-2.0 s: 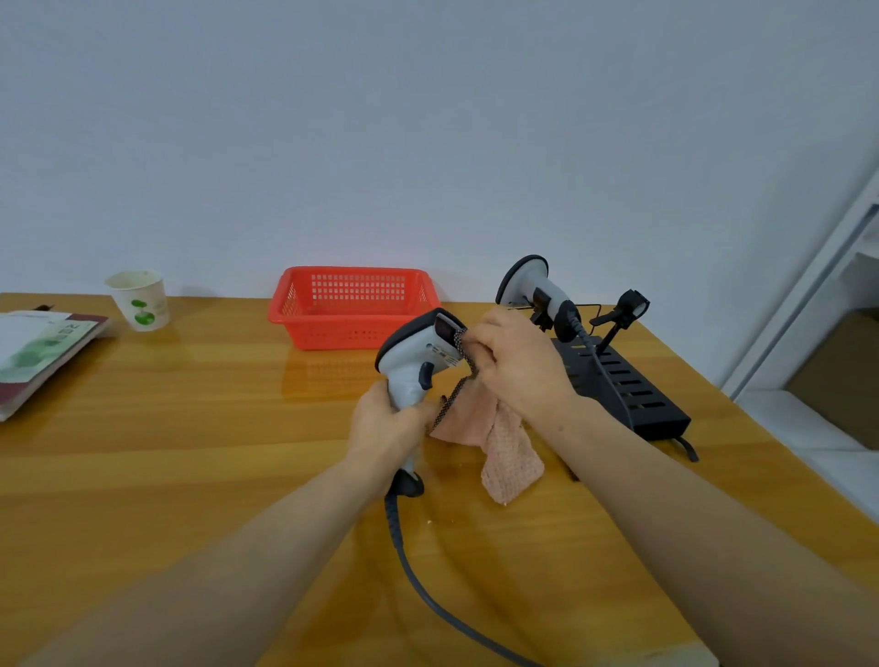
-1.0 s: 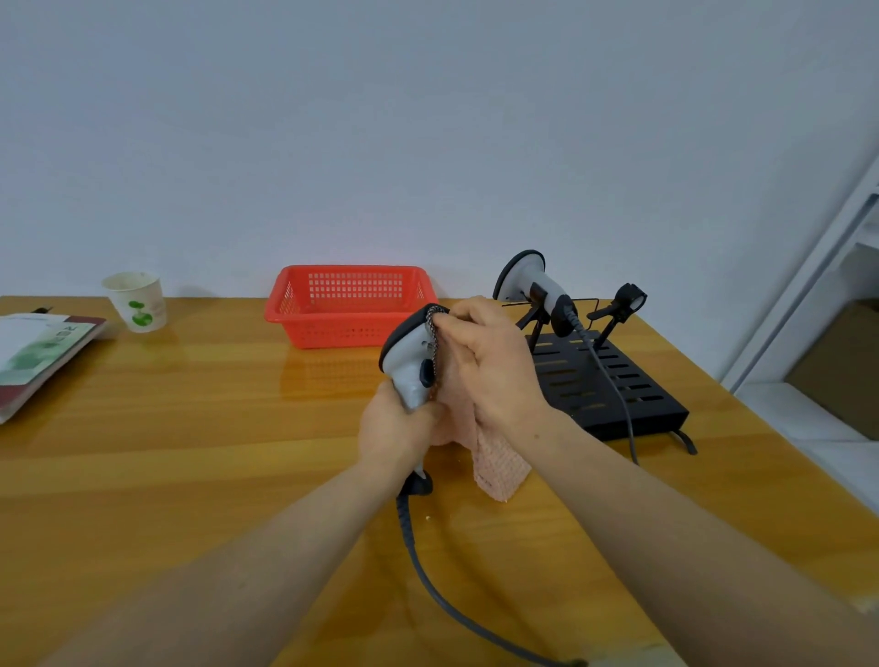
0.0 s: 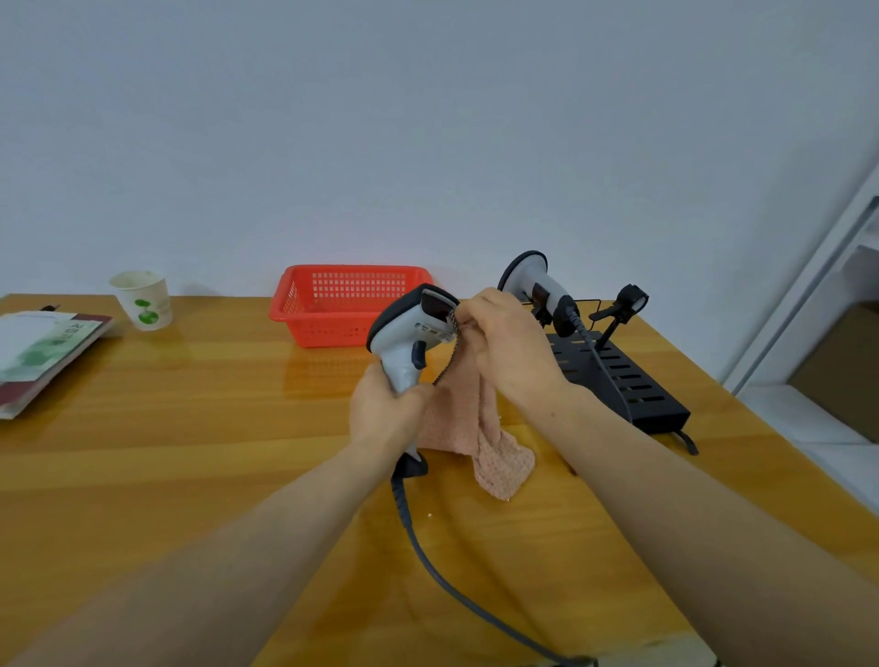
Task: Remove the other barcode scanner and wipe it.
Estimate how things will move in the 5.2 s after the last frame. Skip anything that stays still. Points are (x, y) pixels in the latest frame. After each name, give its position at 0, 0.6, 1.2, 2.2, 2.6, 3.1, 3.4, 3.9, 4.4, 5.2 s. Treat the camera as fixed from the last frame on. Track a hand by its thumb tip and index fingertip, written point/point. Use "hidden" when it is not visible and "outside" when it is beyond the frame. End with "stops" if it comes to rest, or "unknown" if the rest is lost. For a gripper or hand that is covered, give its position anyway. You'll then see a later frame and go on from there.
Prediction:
gray and black barcode scanner: (400, 366) (400, 376) (405, 367) (416, 379) (417, 383) (417, 381) (414, 381) (408, 374) (406, 376) (381, 373)
pink cloth with dark trim: (475, 419) (470, 421) (465, 430) (474, 403) (476, 408) (472, 412) (473, 414) (473, 415) (470, 429) (465, 450)
left hand: (425, 388)/(406, 385) (419, 396)/(404, 393) (428, 390)/(417, 385) (442, 405)/(427, 396) (436, 413)/(421, 407) (436, 408)/(419, 404) (434, 407)/(416, 403) (428, 399)/(411, 393) (420, 397)/(407, 388) (404, 401)/(390, 397)
right hand: (468, 325)/(452, 315) (428, 333)/(421, 320) (438, 341)/(433, 337) (440, 299)/(433, 296) (453, 312)/(447, 301) (461, 317)/(460, 301) (465, 316)/(468, 304) (469, 322)/(488, 305) (459, 347)/(469, 341) (466, 409)/(449, 402)

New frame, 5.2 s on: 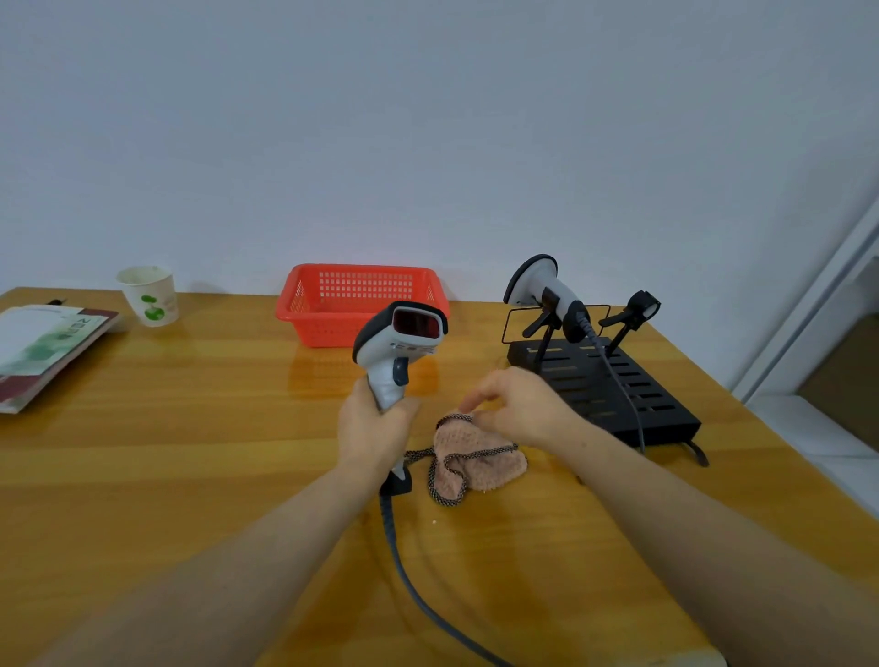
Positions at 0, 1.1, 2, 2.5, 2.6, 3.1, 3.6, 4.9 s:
gray and black barcode scanner: (389, 377) (399, 377) (406, 389) (404, 391) (404, 384) (431, 389) (426, 373) (445, 374)
pink cloth with dark trim: (472, 457) (483, 395) (477, 414) (455, 415) (462, 411) (470, 403) (465, 428) (484, 421)
left hand: (412, 406)/(397, 401) (422, 400)/(407, 395) (424, 407)/(411, 401) (425, 407)/(411, 401) (428, 408)/(417, 401) (456, 437)/(446, 433) (455, 416)/(448, 411) (447, 338)/(490, 395)
right hand: (474, 415)/(457, 407) (464, 332)/(456, 324) (460, 344)/(453, 338) (456, 353)/(448, 356) (483, 345)/(473, 349) (481, 331)/(478, 326) (462, 364)/(459, 356) (487, 366)/(492, 360)

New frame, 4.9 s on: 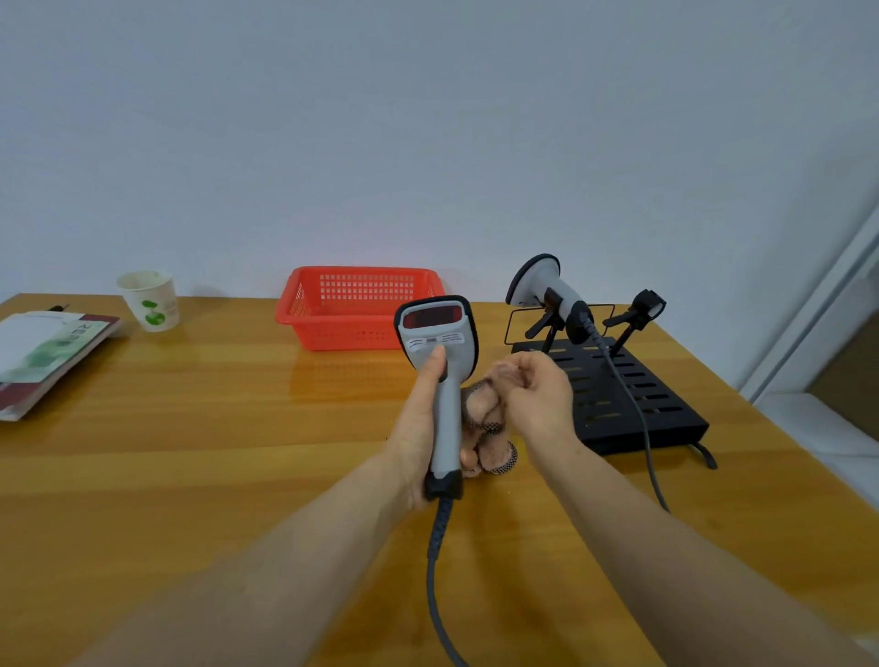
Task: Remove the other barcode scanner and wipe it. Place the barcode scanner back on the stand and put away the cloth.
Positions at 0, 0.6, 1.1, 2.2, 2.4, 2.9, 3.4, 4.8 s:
gray and black barcode scanner: (445, 378) (440, 371) (453, 383) (443, 344) (444, 339) (431, 316) (479, 323) (743, 239)
pink cloth with dark trim: (486, 425) (475, 425) (491, 413) (473, 451) (474, 449) (472, 443) (483, 462) (483, 462)
left hand: (446, 342)/(491, 400) (440, 356)/(473, 383) (452, 366)/(471, 391) (442, 328)/(446, 347) (442, 321)/(445, 342) (421, 298)/(445, 327) (452, 313)/(482, 310) (633, 251)/(625, 259)
right hand: (489, 369)/(493, 363) (462, 375)/(462, 366) (484, 360)/(486, 358) (445, 415)/(457, 412) (449, 412)/(457, 404) (478, 397)/(475, 389) (469, 402)/(471, 351) (751, 247)/(734, 266)

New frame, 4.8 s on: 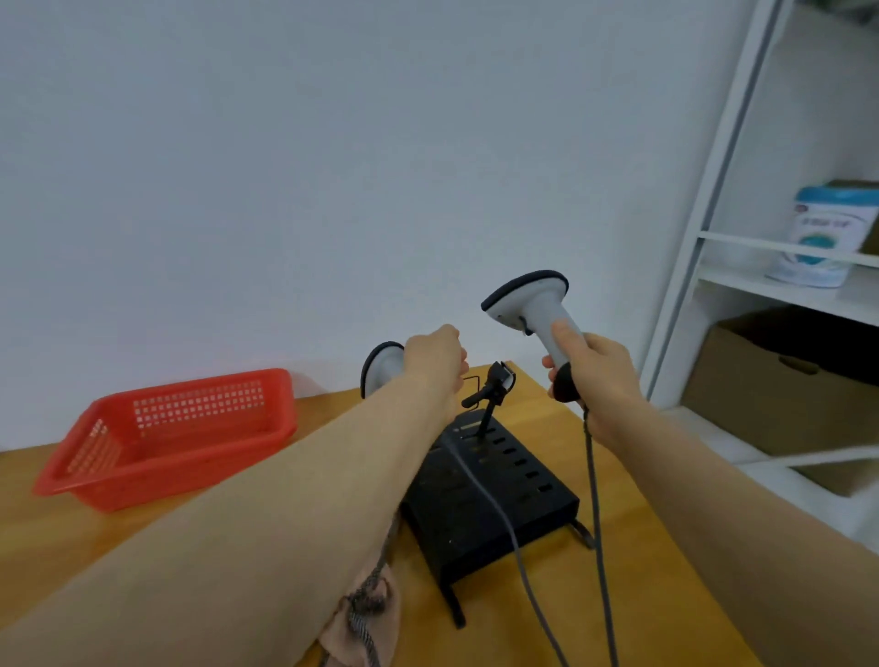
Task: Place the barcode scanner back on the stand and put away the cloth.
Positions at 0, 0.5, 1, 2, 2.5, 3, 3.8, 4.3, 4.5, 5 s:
gray and black barcode scanner: (547, 319) (512, 339) (496, 342) (495, 349) (481, 359) (469, 354) (465, 369) stops
pink cloth with dark trim: (365, 612) (365, 612) (365, 612) (365, 612) (365, 612) (365, 612) (365, 612) (340, 600) (314, 602) (211, 401)
right hand: (557, 324)/(549, 343) (520, 339)/(522, 365) (510, 342)/(514, 368) (512, 346)/(504, 361) (501, 354)/(490, 372) (493, 356)/(491, 382) (412, 433)/(388, 418) (342, 608)/(311, 598) (316, 561)/(291, 559) (192, 392)/(171, 375)

